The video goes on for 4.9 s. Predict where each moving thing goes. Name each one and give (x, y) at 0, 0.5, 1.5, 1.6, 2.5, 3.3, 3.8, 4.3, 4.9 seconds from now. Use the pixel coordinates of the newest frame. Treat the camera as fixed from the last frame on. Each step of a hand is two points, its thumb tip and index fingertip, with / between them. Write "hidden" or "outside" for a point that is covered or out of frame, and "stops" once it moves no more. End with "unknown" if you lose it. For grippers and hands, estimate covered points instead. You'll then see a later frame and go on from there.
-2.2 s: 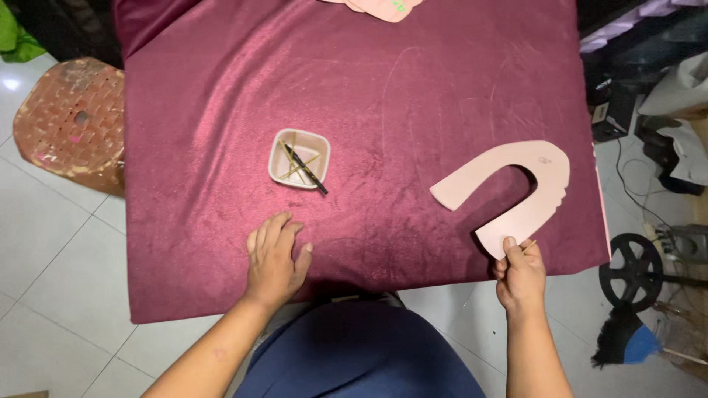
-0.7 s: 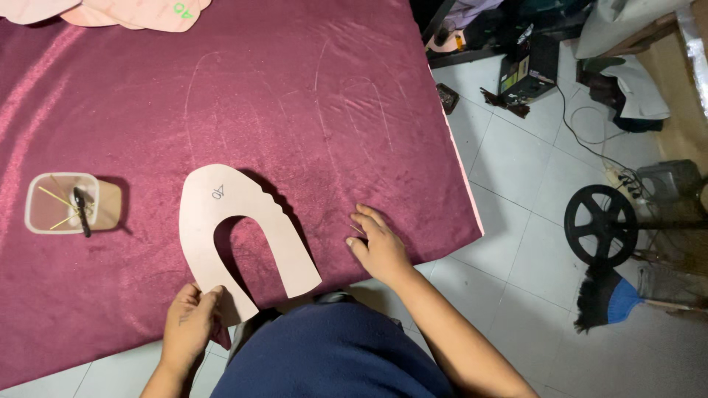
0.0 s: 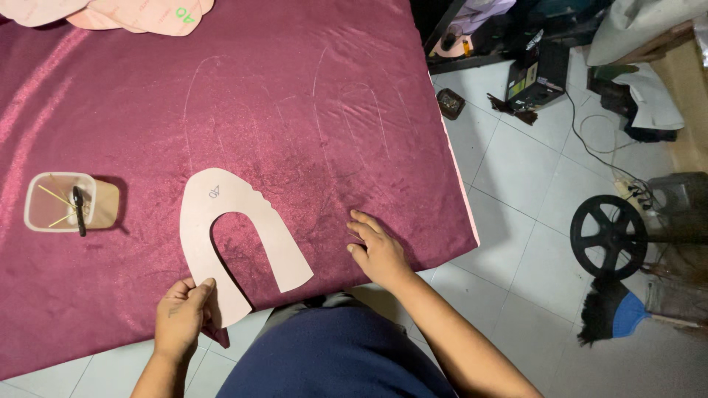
U-shaped shoe template marked 40: (218, 197) (222, 193) (231, 225) (232, 227) (226, 237) (205, 220) (270, 167) (270, 161) (282, 160)
thin gold marking pen: hidden hidden hidden hidden (391, 145) (299, 185) (334, 192) hidden hidden
left hand: (209, 279)/(211, 281) (215, 275)/(215, 276) (263, 303)/(255, 304) (267, 303)/(258, 303) (259, 315)/(253, 308) (221, 307)/(224, 295) (222, 315)/(210, 297) (117, 351)/(83, 356) (1, 358)/outside
right hand: (350, 248)/(350, 225) (443, 216)/(455, 204) (445, 219)/(460, 177) (443, 204)/(449, 172) (387, 160)/(387, 141) (291, 196)/(294, 174) (325, 198)/(324, 194) (315, 202)/(317, 194) (318, 195)/(325, 188)

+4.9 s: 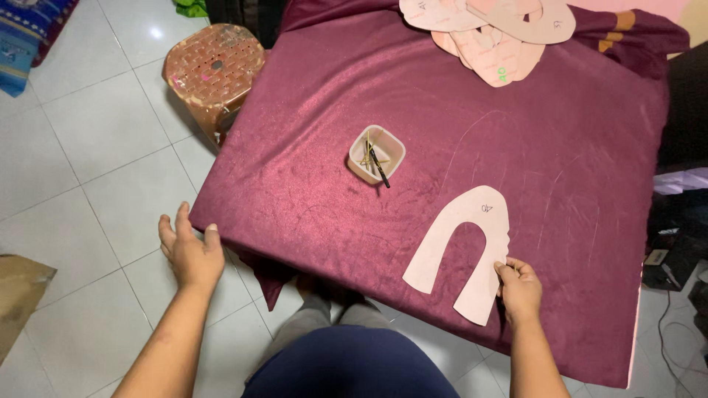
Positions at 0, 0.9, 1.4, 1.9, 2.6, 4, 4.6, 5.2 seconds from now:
U-shaped shoe template marked 40: (482, 212) (504, 185) (576, 57) stops
U-shaped shoe template marked 41: (429, 13) (429, 13) (429, 13) (429, 13) (423, 7) (452, 200) (452, 202) (496, 227)
small plastic tub of pens: (376, 155) (376, 155) (376, 155) (376, 155) (376, 155) (350, 98) (340, 42) (340, 42)
thin gold marking pen: hidden (544, 243) (490, 84) (436, 60) (441, 55) (479, 219) (477, 221) (528, 247)
left hand: (215, 225)/(182, 199) (310, 123)/(300, 98) (311, 122)/(301, 95) (315, 30)/(293, 4) outside (331, 99)/(337, 111) (390, 94)/(371, 74) (422, 200)/(431, 174)
right hand: (497, 260)/(501, 257) (525, 238)/(522, 233) (479, 86)/(479, 82) (434, 50)/(430, 34) (446, 46)/(435, 32) (470, 217)/(466, 211) (469, 222)/(466, 215) (514, 243)/(528, 237)

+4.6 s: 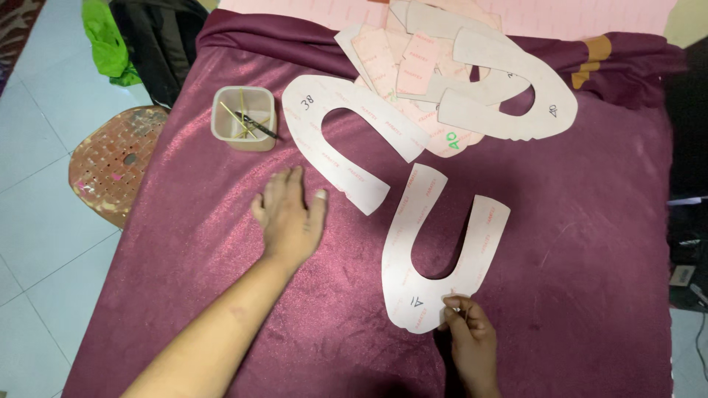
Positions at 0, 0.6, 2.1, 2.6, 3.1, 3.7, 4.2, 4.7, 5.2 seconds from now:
U-shaped shoe template marked 41: (423, 295) (481, 328) (340, 336) (342, 341) stops
thin gold marking pen: (458, 310) (525, 343) (407, 320) (405, 328) (403, 319) (412, 303) (412, 305) (411, 309) (412, 314)
left hand: (322, 189)/(298, 163) (381, 313)/(390, 272) (311, 338)/(300, 281) (308, 336)/(300, 284) (303, 338)/(297, 289) (295, 317)/(297, 276) (296, 316)/(299, 281) (298, 320)/(297, 280) (292, 312)/(299, 279)
right hand: (449, 312)/(445, 301) (506, 341)/(524, 325) (385, 323)/(399, 304) (388, 320)/(404, 296) (386, 321)/(397, 292) (392, 312)/(405, 280) (395, 308)/(403, 279) (392, 313)/(401, 293) (393, 316)/(399, 292)

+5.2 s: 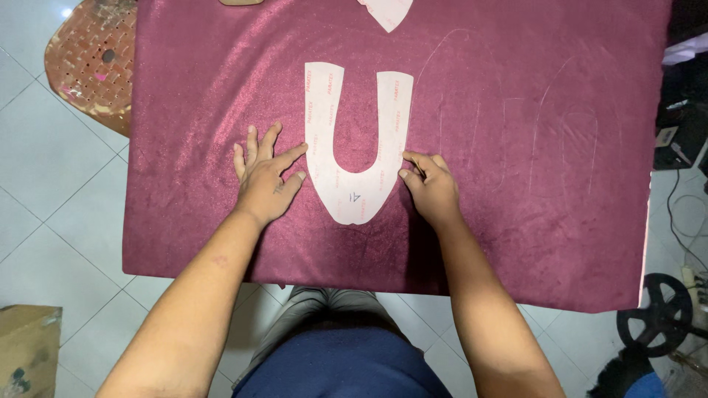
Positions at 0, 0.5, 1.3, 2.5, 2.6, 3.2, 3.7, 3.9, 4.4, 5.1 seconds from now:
U-shaped shoe template marked 41: (354, 191) (355, 191) (396, 139) (353, 193) stops
thin gold marking pen: (418, 169) (424, 165) (400, 178) (414, 169) stops

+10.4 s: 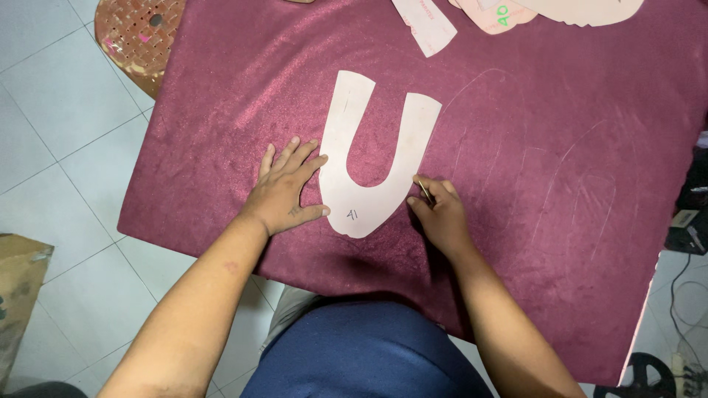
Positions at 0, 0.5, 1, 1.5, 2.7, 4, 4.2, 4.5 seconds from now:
thin gold marking pen: (425, 191) (425, 193) (435, 163) (448, 115) stops
left hand: (329, 215)/(324, 158) (328, 218)/(325, 161) (328, 217)/(329, 183) (338, 238)/(328, 189) (339, 235)/(322, 198) (338, 235)/(333, 200) (336, 235)/(332, 200) (336, 235)/(324, 192)
right hand: (411, 201)/(415, 178) (413, 202)/(415, 179) (424, 169)/(426, 155) (426, 119)/(441, 94) (433, 120)/(438, 99) (439, 121)/(438, 102) stops

